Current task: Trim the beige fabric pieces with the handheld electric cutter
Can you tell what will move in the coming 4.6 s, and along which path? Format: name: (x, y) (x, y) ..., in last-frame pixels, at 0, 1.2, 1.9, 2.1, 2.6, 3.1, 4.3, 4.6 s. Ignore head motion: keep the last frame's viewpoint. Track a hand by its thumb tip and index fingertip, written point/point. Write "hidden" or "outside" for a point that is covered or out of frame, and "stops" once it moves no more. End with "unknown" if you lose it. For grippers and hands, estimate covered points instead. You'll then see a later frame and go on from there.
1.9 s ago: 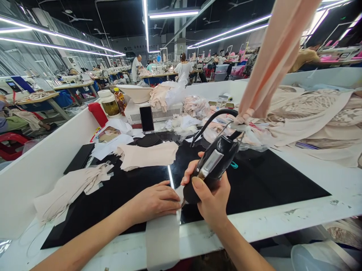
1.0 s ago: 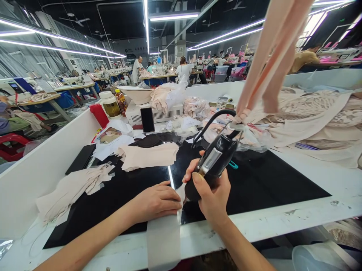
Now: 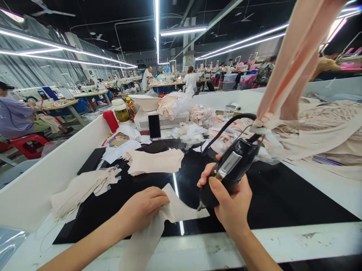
black handheld electric cutter: (230, 170) (245, 182) (203, 156) (201, 155) (199, 157) (202, 158) (206, 163) (204, 164)
beige fabric piece: (157, 227) (164, 228) (167, 228) (166, 231) (163, 229) (158, 230) (156, 233) (156, 233)
left hand: (161, 201)/(170, 205) (178, 202)/(182, 201) (178, 203)/(181, 203) (177, 203)/(182, 203) (176, 204)/(181, 203) (175, 205)/(179, 206) (174, 210)/(180, 208) (174, 210)/(179, 209)
right hand: (206, 175)/(216, 167) (221, 188)/(228, 171) (187, 160)/(196, 150) (184, 160)/(194, 150) (183, 161)/(192, 153) (185, 163)/(195, 153) (188, 169)/(196, 166) (186, 170)/(194, 166)

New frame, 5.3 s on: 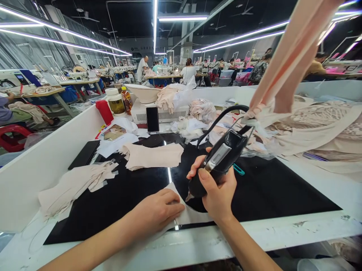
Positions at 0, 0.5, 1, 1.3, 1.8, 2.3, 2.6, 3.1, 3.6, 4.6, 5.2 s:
black handheld electric cutter: (218, 162) (214, 164) (256, 176) (263, 180) (256, 174) (240, 171) (230, 171) (224, 168) (219, 166) (195, 140) (195, 140)
beige fabric piece: (156, 230) (155, 228) (158, 214) (157, 214) (154, 216) (154, 216) (153, 216) (152, 216) (152, 216) (177, 207) (161, 196)
left hand: (182, 213)/(185, 212) (179, 214)/(184, 213) (192, 217)/(195, 216) (189, 221)/(195, 218) (186, 225)/(196, 217) (185, 221)/(194, 216) (188, 221)/(194, 218) (189, 222)/(196, 217) (189, 221)/(195, 217) (184, 188)/(181, 196) (160, 160)/(163, 154)
right hand: (197, 168)/(205, 164) (194, 168)/(202, 165) (227, 181)/(236, 165) (227, 187)/(240, 168) (224, 183)/(234, 164) (212, 178)/(224, 162) (205, 177)/(217, 162) (202, 175)/(213, 160) (197, 172)/(209, 160) (200, 216)/(197, 213) (160, 185)/(163, 183)

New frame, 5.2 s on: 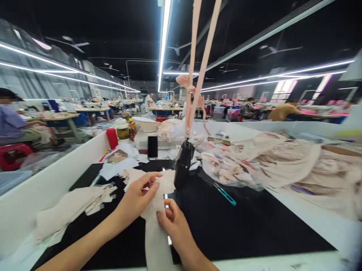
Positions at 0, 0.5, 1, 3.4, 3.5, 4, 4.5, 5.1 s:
beige fabric piece: (155, 222) (145, 189) (153, 182) stops
beige fabric piece: hidden hidden hidden (155, 227) (151, 236) (147, 248) (151, 254) (145, 238)
left hand: (157, 183)/(160, 178) (133, 166)/(137, 161) (140, 170)/(138, 168) unknown
right hand: (155, 210)/(159, 209) (161, 188)/(159, 186) (174, 175)/(172, 173) (160, 237)/(163, 236) (160, 239)/(166, 242) (167, 236)/(158, 234) (172, 216)/(174, 220) (172, 196)/(178, 195)

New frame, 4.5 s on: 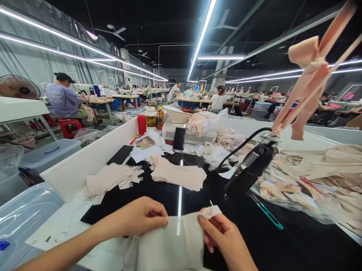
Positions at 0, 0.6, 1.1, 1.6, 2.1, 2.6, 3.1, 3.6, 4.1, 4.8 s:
black handheld electric cutter: (251, 169) (251, 169) (251, 169) (251, 169) (282, 179) (280, 208) (271, 216) (270, 224) stops
beige fabric piece: (173, 242) (166, 225) (164, 228) stops
left hand: (166, 222)/(161, 229) (182, 239)/(185, 230) (186, 245)/(186, 233) (185, 240)/(188, 232) (196, 259)/(194, 254) (202, 267)/(197, 268) (199, 260)/(195, 269) (201, 261)/(197, 266) (198, 236)/(196, 243) (197, 247)/(198, 254)
right hand: (198, 215)/(198, 218) (198, 194)/(204, 195) (197, 220)/(187, 208) (230, 255)/(213, 240) (239, 185)/(258, 180) (236, 207)/(250, 196) (222, 216)/(233, 207) stops

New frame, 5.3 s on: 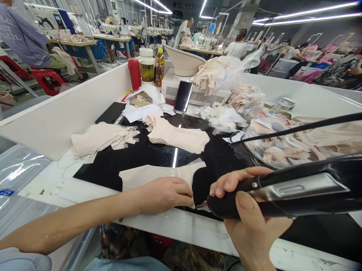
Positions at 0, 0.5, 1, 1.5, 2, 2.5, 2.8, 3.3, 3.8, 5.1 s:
black handheld electric cutter: (290, 190) (291, 190) (301, 188) (292, 186) (283, 184) (282, 186) (285, 185) (272, 156) (254, 150) (263, 154)
beige fabric piece: (158, 182) (158, 182) (157, 182) (156, 181) (155, 181) (155, 181) (154, 183) (154, 188) stops
left hand: (187, 201)/(194, 207) (186, 201)/(194, 208) (185, 202)/(194, 205) (185, 203)/(193, 205) (185, 203)/(192, 205) (184, 201)/(193, 205) (179, 200)/(189, 203) (188, 184)/(187, 186) (193, 171)/(190, 175) (200, 176)/(192, 183)
right hand: (234, 185)/(249, 171) (234, 184)/(250, 172) (242, 183)/(256, 170) (234, 180)/(249, 169) (230, 178)/(244, 169) (227, 180)/(243, 170) (238, 179)/(261, 165) (243, 153)/(263, 148) (231, 149)/(248, 146) (237, 150)/(256, 144)

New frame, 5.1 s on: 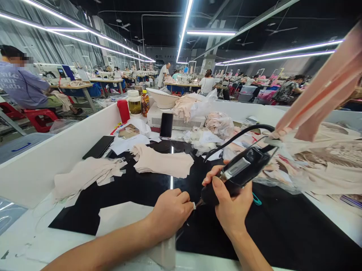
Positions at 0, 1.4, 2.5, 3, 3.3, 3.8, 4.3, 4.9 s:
black handheld electric cutter: (236, 174) (238, 176) (251, 183) (252, 185) (251, 184) (239, 180) (248, 180) (247, 189)
left hand: (191, 204)/(184, 213) (192, 205)/(187, 210) (185, 218)/(187, 221) (183, 219)/(189, 221) (183, 220)/(190, 223) stops
right hand: (210, 174)/(225, 166) (213, 175)/(226, 167) (222, 181)/(239, 177) (220, 181)/(237, 179) (220, 182)/(237, 180) (212, 180)/(225, 175) (218, 179)/(233, 172) (219, 189)/(233, 177)

